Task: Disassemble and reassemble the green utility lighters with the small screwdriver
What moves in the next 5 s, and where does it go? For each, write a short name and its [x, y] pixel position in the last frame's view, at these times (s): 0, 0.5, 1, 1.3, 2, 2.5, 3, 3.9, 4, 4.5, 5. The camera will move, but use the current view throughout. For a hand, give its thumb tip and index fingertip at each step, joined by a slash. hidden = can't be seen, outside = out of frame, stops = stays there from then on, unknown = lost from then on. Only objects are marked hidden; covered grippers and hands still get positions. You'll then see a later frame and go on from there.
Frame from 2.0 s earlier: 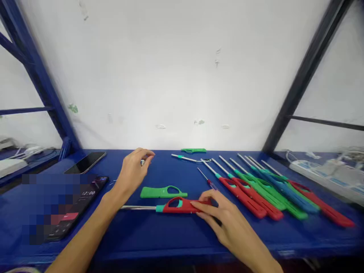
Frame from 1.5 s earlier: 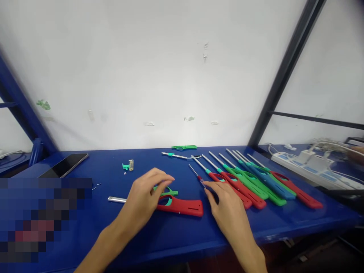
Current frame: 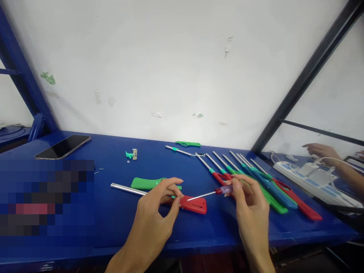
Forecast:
small purple-handled screwdriver: [215, 193] [213, 192] [214, 192] [214, 193] [213, 192] [233, 195] [233, 188] [228, 182] [227, 182] [231, 185] [234, 188]
left hand: [179, 194]/[183, 183] [180, 197]/[188, 180] [182, 198]/[189, 182] [183, 198]/[189, 182] [181, 199]/[190, 182] [194, 196]/[203, 186] [203, 199]/[216, 191] [198, 194]/[209, 196] [196, 194]/[208, 197] [191, 200]/[208, 199] [194, 201]/[211, 201]
right hand: [234, 180]/[233, 178] [234, 180]/[233, 177] [234, 181]/[232, 178] [234, 182]/[233, 180] [222, 193]/[224, 180] [241, 193]/[248, 181] [230, 188]/[232, 171] [227, 182]/[229, 168] [227, 182]/[228, 168] [231, 185]/[233, 172] [234, 188]/[236, 173]

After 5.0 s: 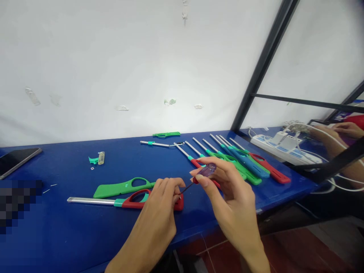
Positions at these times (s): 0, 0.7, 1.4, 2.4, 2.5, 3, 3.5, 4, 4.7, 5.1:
small purple-handled screwdriver: [197, 178] [195, 179] [197, 181] [199, 186] [199, 187] [200, 185] [199, 189] stops
left hand: [168, 197]/[185, 193] [170, 196]/[186, 192] [168, 205]/[188, 194] [170, 206]/[185, 201] [168, 208]/[187, 201] [168, 208]/[188, 201] [170, 207]/[193, 188] [185, 211]/[195, 187] [187, 210]/[194, 185] [188, 209]/[194, 184]
right hand: [200, 176]/[199, 160] [199, 177]/[198, 162] [200, 179]/[199, 163] [204, 186]/[203, 170] [204, 186]/[202, 170] [205, 186]/[204, 170] [204, 189]/[201, 171] [204, 188]/[201, 169] [203, 191]/[200, 170] [202, 191]/[200, 170]

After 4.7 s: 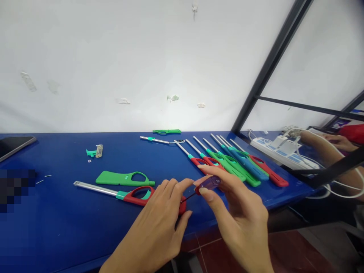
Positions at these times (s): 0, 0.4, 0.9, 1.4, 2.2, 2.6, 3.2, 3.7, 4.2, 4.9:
small purple-handled screwdriver: [200, 189] [200, 189] [200, 191] [204, 190] [197, 192] [199, 208] [195, 192] [188, 186] [189, 182] [193, 183]
left hand: [185, 209]/[193, 184] [185, 208]/[194, 183] [184, 208]/[195, 185] [184, 208]/[194, 183] [185, 206]/[194, 185] [183, 204]/[193, 183] [184, 206]/[188, 204] [184, 206]/[186, 206] [184, 205]/[186, 206] [185, 206]/[189, 204]
right hand: [203, 191]/[203, 169] [203, 190]/[203, 169] [203, 192]/[203, 170] [207, 192]/[209, 170] [200, 194]/[193, 172] [203, 211]/[188, 198] [198, 194]/[194, 175] [193, 184]/[184, 175] [189, 181]/[189, 171] [186, 182]/[195, 173]

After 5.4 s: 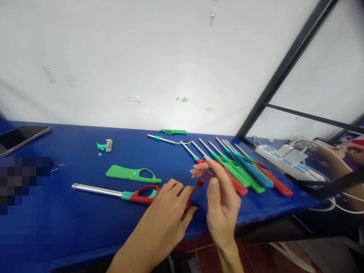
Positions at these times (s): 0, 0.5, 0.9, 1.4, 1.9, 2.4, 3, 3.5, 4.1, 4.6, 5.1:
small purple-handled screwdriver: [202, 181] [202, 181] [204, 182] [202, 180] [204, 181] [199, 180] [202, 190] [204, 198] [192, 196] [217, 172] [184, 163]
left hand: [191, 205]/[195, 205] [190, 206]/[196, 200] [190, 202]/[197, 194] [183, 198]/[193, 204] [184, 196]/[190, 207] [179, 197]/[193, 199] [186, 199]/[188, 210] [186, 201]/[193, 210] [179, 203]/[192, 207] [182, 199]/[190, 206] [136, 207]/[153, 188]
right hand: [206, 179]/[204, 161] [211, 179]/[206, 165] [208, 179]/[201, 168] [207, 181]/[207, 161] [191, 180]/[189, 179] [189, 188]/[190, 196] [185, 194]/[190, 201] [219, 192]/[214, 191] [198, 192]/[202, 177] [225, 168]/[236, 165] [182, 184]/[178, 176]

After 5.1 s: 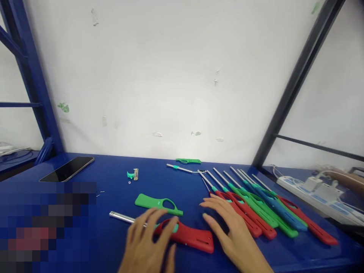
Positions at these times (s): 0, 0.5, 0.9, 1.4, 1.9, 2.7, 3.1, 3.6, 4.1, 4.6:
red utility lighter: [169, 231] [162, 238] [185, 205] [194, 200] [198, 197] [252, 198] [253, 199] stops
green lighter casing half: [188, 161] [188, 161] [188, 161] [188, 161] [188, 161] [188, 161] [188, 161] [188, 161] [183, 162] [155, 225]
left hand: [164, 237]/[179, 217] [138, 239]/[148, 225] [137, 228]/[138, 200] [137, 232]/[142, 212] [137, 235]/[143, 218] [137, 234]/[142, 219] [137, 235]/[142, 219] [136, 235]/[143, 219] [135, 236]/[142, 219] [123, 229]/[130, 208]
right hand: [205, 216]/[199, 207] [172, 262]/[166, 231] [189, 229]/[183, 205] [200, 220]/[198, 198] [203, 219]/[201, 202] [248, 201]/[246, 198] [255, 201]/[255, 198] [198, 171]/[194, 169] [184, 163]/[185, 158] [170, 224]/[156, 225]

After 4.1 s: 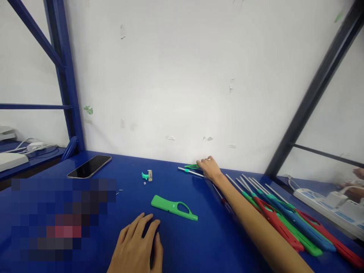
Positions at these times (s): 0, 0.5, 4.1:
green lighter casing half: [194, 167] [170, 229] [156, 234]
left hand: [153, 237]/[158, 221] [145, 229]/[149, 208] unknown
right hand: [196, 168]/[197, 163] [187, 229]/[174, 228] [285, 241]/[286, 236]

